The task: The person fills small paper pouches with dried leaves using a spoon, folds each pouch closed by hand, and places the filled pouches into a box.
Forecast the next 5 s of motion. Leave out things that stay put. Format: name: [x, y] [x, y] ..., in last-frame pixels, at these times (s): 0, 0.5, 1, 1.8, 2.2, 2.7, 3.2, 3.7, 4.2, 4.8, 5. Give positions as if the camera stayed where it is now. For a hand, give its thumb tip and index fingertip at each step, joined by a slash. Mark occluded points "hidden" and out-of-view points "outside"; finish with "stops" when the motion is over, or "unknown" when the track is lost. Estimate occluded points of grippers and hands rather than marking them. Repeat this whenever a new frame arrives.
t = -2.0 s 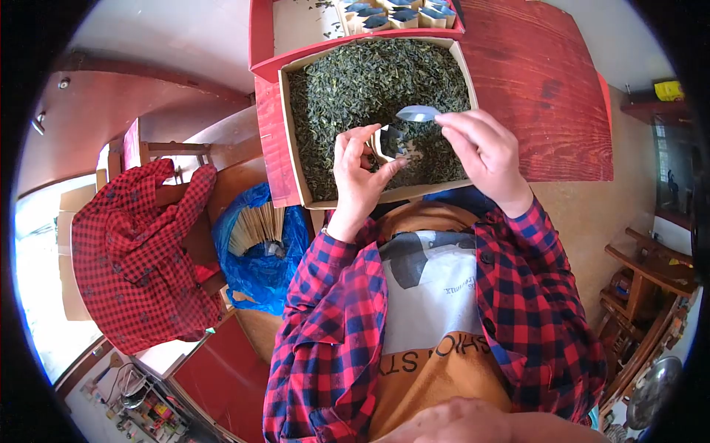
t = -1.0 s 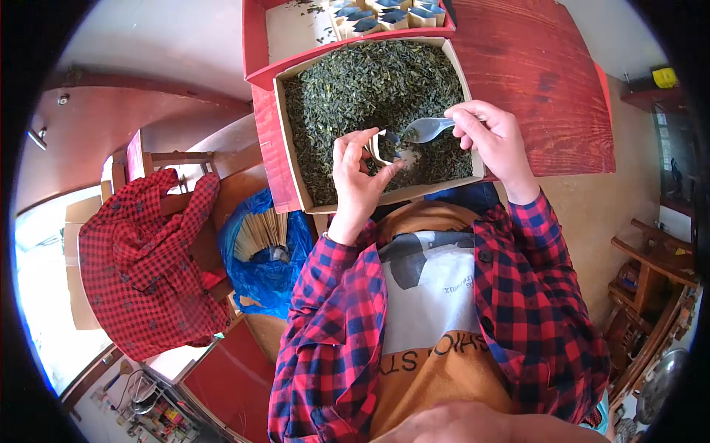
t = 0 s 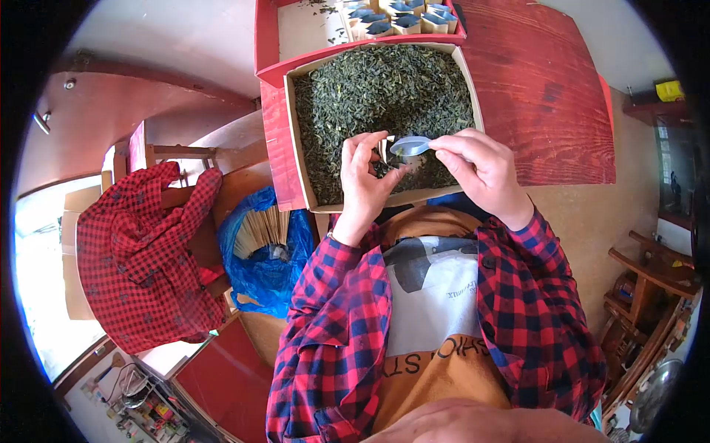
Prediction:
translucent plastic spoon: [420, 145] [431, 134] [445, 164] [439, 135] [443, 135] [438, 140] [445, 136] [440, 142] [454, 141] [447, 144] [446, 147]
kraft paper pouch: [390, 151] [391, 151] [390, 150] [398, 154] [396, 153] [393, 154] [392, 153] [392, 147] [403, 141] stops
left hand: [408, 169]/[386, 133] [409, 169]/[386, 134] [408, 170]/[387, 135] [413, 172]/[395, 136] [413, 173]/[394, 137] [411, 173]/[392, 135] [411, 169]/[393, 135] [396, 154]/[382, 127] [399, 154]/[399, 147] unknown
right hand: [441, 153]/[436, 143] [452, 146]/[447, 134] [454, 162]/[455, 160] [459, 140]/[453, 131] [458, 140]/[454, 129] [454, 139]/[449, 133] [459, 136]/[455, 130] [453, 142]/[450, 137] [464, 140]/[462, 136] [460, 144]/[459, 141] [459, 146]/[457, 143]

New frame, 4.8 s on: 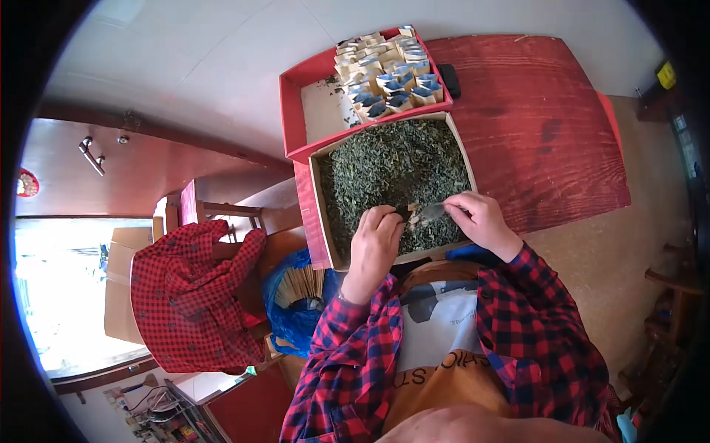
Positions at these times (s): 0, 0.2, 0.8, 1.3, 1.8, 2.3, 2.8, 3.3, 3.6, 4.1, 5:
translucent plastic spoon: [437, 209] [437, 212] [436, 212] [433, 212] [434, 193] [429, 190] [428, 189] [426, 192] [425, 197] [429, 200] [428, 208]
kraft paper pouch: [407, 212] [408, 212] [408, 212] [393, 205] [304, 148] [314, 76] [332, 65] stops
right hand: [449, 207]/[448, 205] [448, 209]/[447, 207] [446, 211]/[447, 209] [445, 210]/[444, 208] [446, 192]/[445, 189] [439, 193]/[439, 190] [437, 195]/[437, 191] [435, 194]/[436, 191] [434, 195]/[434, 192] [437, 195]/[437, 190] [439, 205]/[436, 201]

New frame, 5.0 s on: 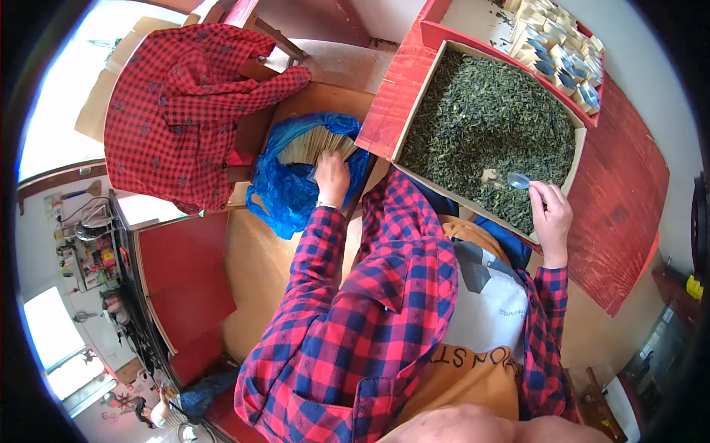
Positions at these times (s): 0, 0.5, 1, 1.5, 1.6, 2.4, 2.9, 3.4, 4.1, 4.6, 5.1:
translucent plastic spoon: [524, 183] [523, 181] [527, 183] [530, 183] [530, 183] [543, 182] [570, 189] [567, 193] [561, 190] [536, 194] [535, 196]
kraft paper pouch: hidden hidden hidden hidden hidden [489, 112] [500, 170] [503, 171] [506, 172] [507, 179] [511, 188]
small stack of flat paper pouches: hidden [335, 147] [404, 83] [477, 85] stops
left hand: [344, 163]/[341, 160] [331, 153]/[328, 157] [394, 98]/[391, 100] [464, 106]/[458, 86] [463, 101]/[455, 74] [488, 143]/[481, 101] [499, 195]/[504, 154] [500, 190]/[508, 152] [500, 188]/[507, 153] [496, 191]/[510, 157] [509, 212]/[515, 169]
right hand: [535, 189]/[535, 183] [534, 190]/[533, 184] [534, 190]/[536, 186] [536, 192]/[538, 191] [536, 192]/[537, 191] [554, 190]/[553, 184] [584, 205]/[581, 193] [579, 206]/[578, 196] [566, 205]/[570, 197] [543, 199]/[539, 193] [554, 189]/[540, 191]

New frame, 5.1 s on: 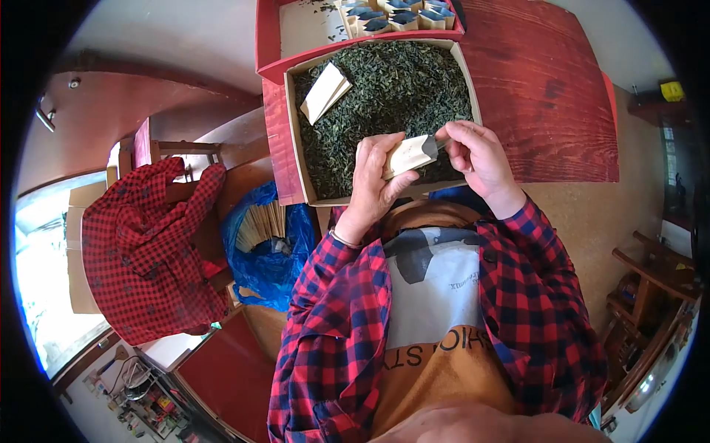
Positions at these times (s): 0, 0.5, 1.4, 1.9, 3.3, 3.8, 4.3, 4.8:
translucent plastic spoon: [437, 145] [444, 133] [432, 134] [417, 135] [448, 118] [436, 110] [409, 162] [448, 114]
kraft paper pouch: [407, 156] [393, 150] [387, 144] [391, 145] [388, 142] stops
left hand: [421, 179]/[400, 136] [408, 169]/[385, 134] [400, 165]/[374, 130] [405, 162]/[379, 129] [401, 162]/[374, 127] stops
right hand: [450, 125]/[439, 137] [474, 108]/[457, 119] [446, 117]/[437, 123] [433, 143]/[426, 131] [472, 105]/[458, 109] [458, 123]/[452, 112] [419, 159]/[415, 158] [471, 106]/[458, 106]

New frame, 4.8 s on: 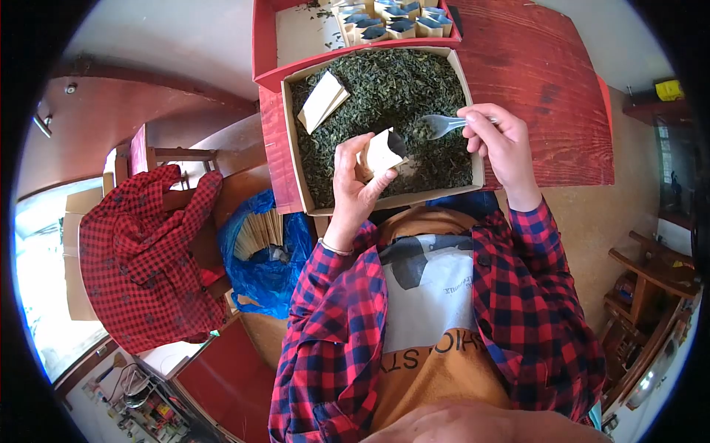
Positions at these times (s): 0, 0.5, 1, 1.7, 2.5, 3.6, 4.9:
translucent plastic spoon: [446, 124] [416, 140] [401, 179] [428, 134] [439, 114] [420, 136] [434, 135]
right hand: [469, 116]/[456, 116] [439, 154]/[429, 143] [412, 171]/[408, 170] [451, 134]/[440, 128] [461, 119]/[455, 108] [447, 146]/[438, 137] [458, 136]/[447, 129]

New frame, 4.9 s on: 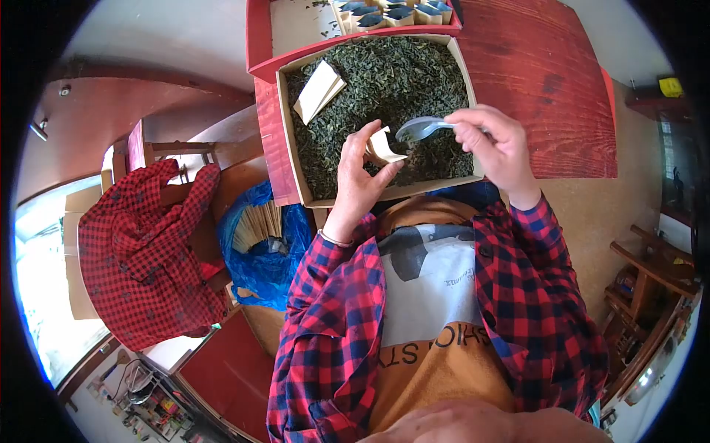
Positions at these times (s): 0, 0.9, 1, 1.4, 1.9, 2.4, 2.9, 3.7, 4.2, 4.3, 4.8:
translucent plastic spoon: [433, 125] [406, 144] [403, 149] [425, 138] [439, 117] [465, 140] [461, 172] [474, 161] hidden hidden hidden
kraft paper pouch: [385, 148] [387, 150] [387, 153] [385, 154] [385, 148] [383, 144] [387, 143] [425, 115] [423, 136] [422, 135] [416, 133]
left hand: [400, 164]/[379, 122] [398, 167]/[382, 129] [397, 168]/[382, 129] [397, 166]/[379, 127] [399, 165]/[378, 126] [402, 165]/[374, 126] [402, 163]/[374, 126] [403, 167]/[377, 132] [294, 210]/[288, 212] [278, 237]/[274, 238] [291, 246]/[283, 253]
right hand: [458, 126]/[447, 119] [425, 155]/[417, 145] [423, 160]/[414, 149] [436, 135]/[432, 129] [469, 110]/[455, 105] [501, 97]/[487, 124] [445, 122]/[432, 124] [454, 125]/[453, 115] [438, 134]/[440, 128] [436, 133]/[437, 125] [432, 133]/[432, 125]

